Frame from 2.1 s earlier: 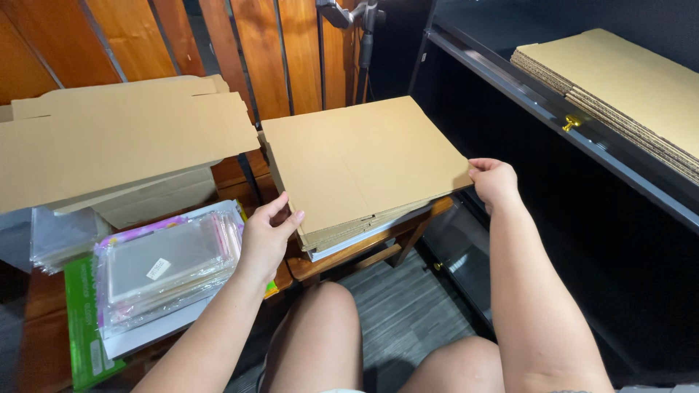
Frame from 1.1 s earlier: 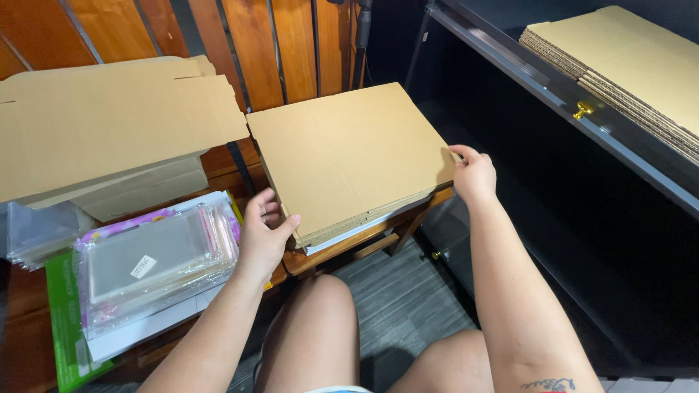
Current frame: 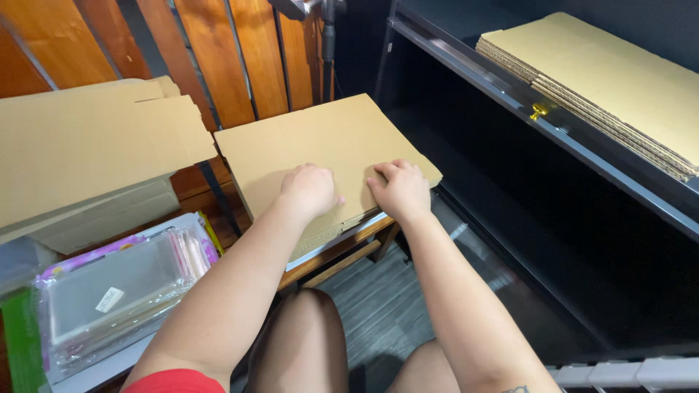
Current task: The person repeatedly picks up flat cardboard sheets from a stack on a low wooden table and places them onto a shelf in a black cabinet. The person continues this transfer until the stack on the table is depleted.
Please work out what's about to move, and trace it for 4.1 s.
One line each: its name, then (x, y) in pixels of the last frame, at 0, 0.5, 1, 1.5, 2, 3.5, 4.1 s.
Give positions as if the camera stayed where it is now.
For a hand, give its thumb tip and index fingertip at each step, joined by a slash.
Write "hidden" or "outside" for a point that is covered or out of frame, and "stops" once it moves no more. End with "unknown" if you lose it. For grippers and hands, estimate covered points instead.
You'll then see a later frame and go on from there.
flat brown cardboard sheet: (601, 76) (601, 76) (601, 76) (601, 76) (601, 76) (657, 89) (659, 87)
left hand: (340, 203)/(328, 190) (341, 208)/(327, 190) (341, 208)/(327, 188) (342, 205)/(329, 183) (437, 110)/(427, 96) (562, 59)/(532, 54) (546, 54)/(529, 50)
right hand: (370, 184)/(376, 174) (365, 181)/(373, 174) (368, 183)/(374, 176) (368, 182)/(374, 173) (602, 104)/(632, 88) outside outside

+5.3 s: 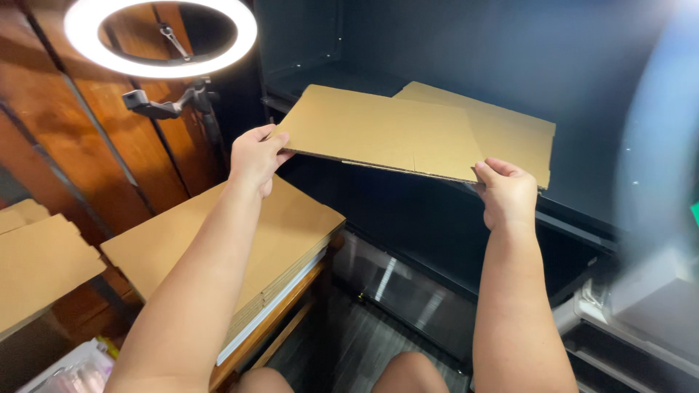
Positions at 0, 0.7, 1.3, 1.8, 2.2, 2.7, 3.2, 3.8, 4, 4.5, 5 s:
flat brown cardboard sheet: (380, 131) (274, 160) (238, 193) (226, 228) (221, 242) (224, 245) (227, 236) stops
left hand: (289, 137)/(275, 133) (164, 226)/(151, 222) (148, 289)/(132, 281) (180, 319)/(157, 311) (189, 334)/(165, 328) (187, 343)/(164, 338) (235, 283)/(227, 267) (241, 286)/(223, 271) (242, 285)/(219, 263) (243, 272)/(223, 256) (243, 275)/(219, 263)
right hand: (479, 166)/(493, 165) (400, 166)/(405, 162) (355, 177)/(362, 175) (330, 201)/(333, 192) (322, 215)/(324, 207) (326, 218)/(326, 209) (279, 233)/(287, 228) stops

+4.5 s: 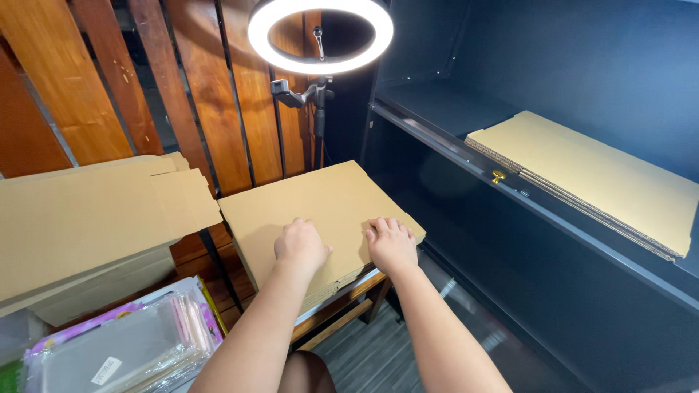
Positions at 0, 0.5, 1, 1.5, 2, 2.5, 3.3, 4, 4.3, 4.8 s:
left hand: (327, 256)/(312, 237) (329, 258)/(309, 243) (328, 263)/(308, 244) (326, 261)/(307, 243) (383, 216)/(368, 209) (503, 148)/(481, 129) (510, 154)/(478, 137) (501, 136)/(478, 137) (497, 144)/(471, 139) (483, 151)/(463, 138)
right hand: (366, 233)/(370, 230) (366, 234)/(371, 229) (367, 235)/(371, 230) (380, 238)/(382, 237) (586, 174)/(589, 172) (654, 203)/(681, 211) (656, 225)/(685, 242) (677, 225)/(691, 243) (676, 226)/(688, 234) (677, 239)/(693, 243)

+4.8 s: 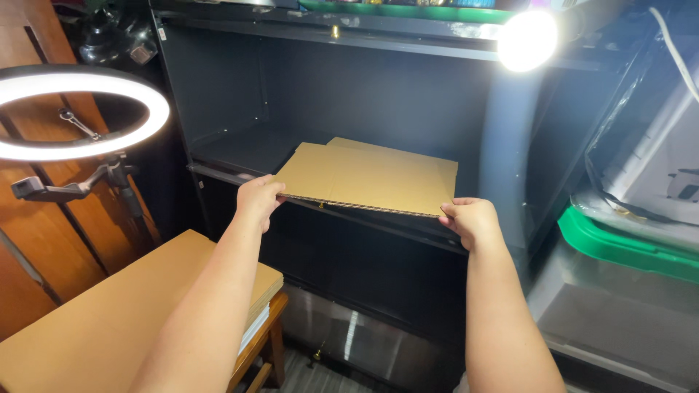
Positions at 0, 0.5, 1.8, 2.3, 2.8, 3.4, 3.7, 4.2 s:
flat brown cardboard sheet: (368, 178) (344, 181) (147, 283) (132, 329) (132, 335) (128, 339) stops
left hand: (288, 188)/(272, 180) (268, 201)/(251, 193) outside outside outside outside outside outside
right hand: (444, 211)/(456, 209) (433, 209)/(444, 202) (289, 251)/(283, 241) (268, 267)/(260, 260) (262, 273)/(257, 266) (266, 278)/(257, 278) (272, 282)/(261, 277) (275, 288)/(261, 275)

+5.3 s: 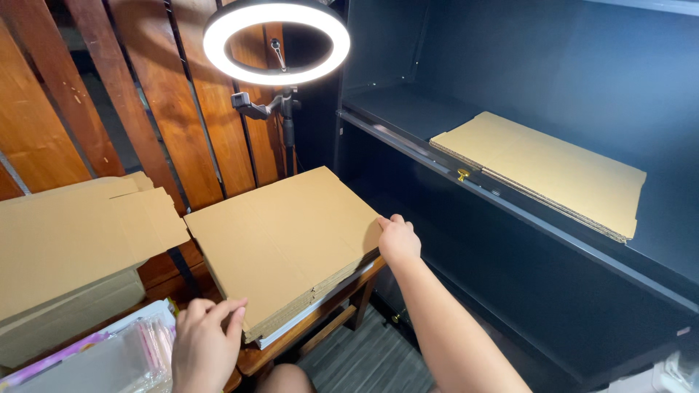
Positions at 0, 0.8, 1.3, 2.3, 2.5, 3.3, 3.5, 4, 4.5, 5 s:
flat brown cardboard sheet: (540, 167) (540, 167) (540, 167) (544, 158) (547, 160) (552, 160) (546, 163) (533, 167) (478, 157) (358, 172)
left hand: (242, 319)/(245, 308) (411, 187)/(412, 160) (476, 142)/(449, 132) (469, 150)/(440, 141) (462, 144)/(444, 140) (465, 141)/(448, 144) (464, 148)/(450, 146) (446, 162)/(436, 154) (390, 162)/(382, 157) (267, 221)/(264, 207)
right hand: (393, 241)/(379, 228) (595, 185)/(601, 178) (627, 211)/(636, 215) (626, 213)/(636, 227) (631, 211)/(634, 224) (646, 219)/(661, 225) (652, 222)/(658, 227) (640, 228)/(649, 228) (589, 208)/(600, 206) (474, 195)/(476, 186)

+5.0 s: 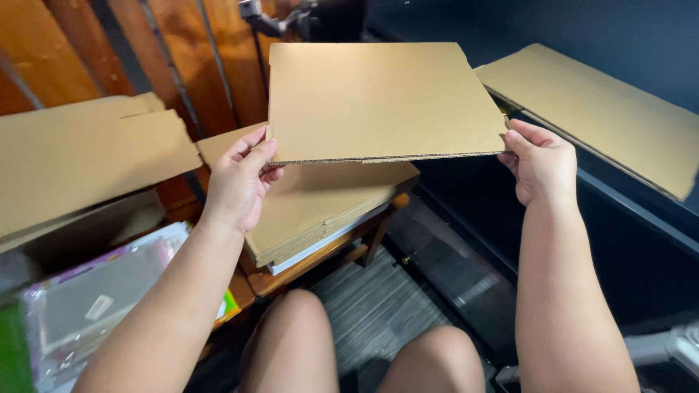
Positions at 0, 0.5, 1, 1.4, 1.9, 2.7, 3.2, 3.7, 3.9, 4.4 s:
flat brown cardboard sheet: (377, 100) (308, 140) (295, 166) (295, 171) (294, 172) (296, 171) (295, 171) (296, 170) (295, 170) (302, 169)
left hand: (273, 149)/(272, 135) (230, 204)/(224, 192) (245, 245)/(233, 231) (249, 247)/(236, 232) (251, 248)/(238, 234) (252, 245)/(252, 231) (254, 244)/(252, 232) (254, 244)/(252, 233) (254, 244)/(254, 234) (257, 217)/(255, 210)
right hand: (508, 137)/(512, 127) (430, 154)/(428, 141) (415, 160)/(406, 150) (414, 169)/(407, 159) (412, 173)/(405, 164) (411, 176)/(403, 168) (414, 175)/(404, 168) (416, 176)/(405, 169) (416, 178)/(406, 167) (445, 175)/(447, 164)

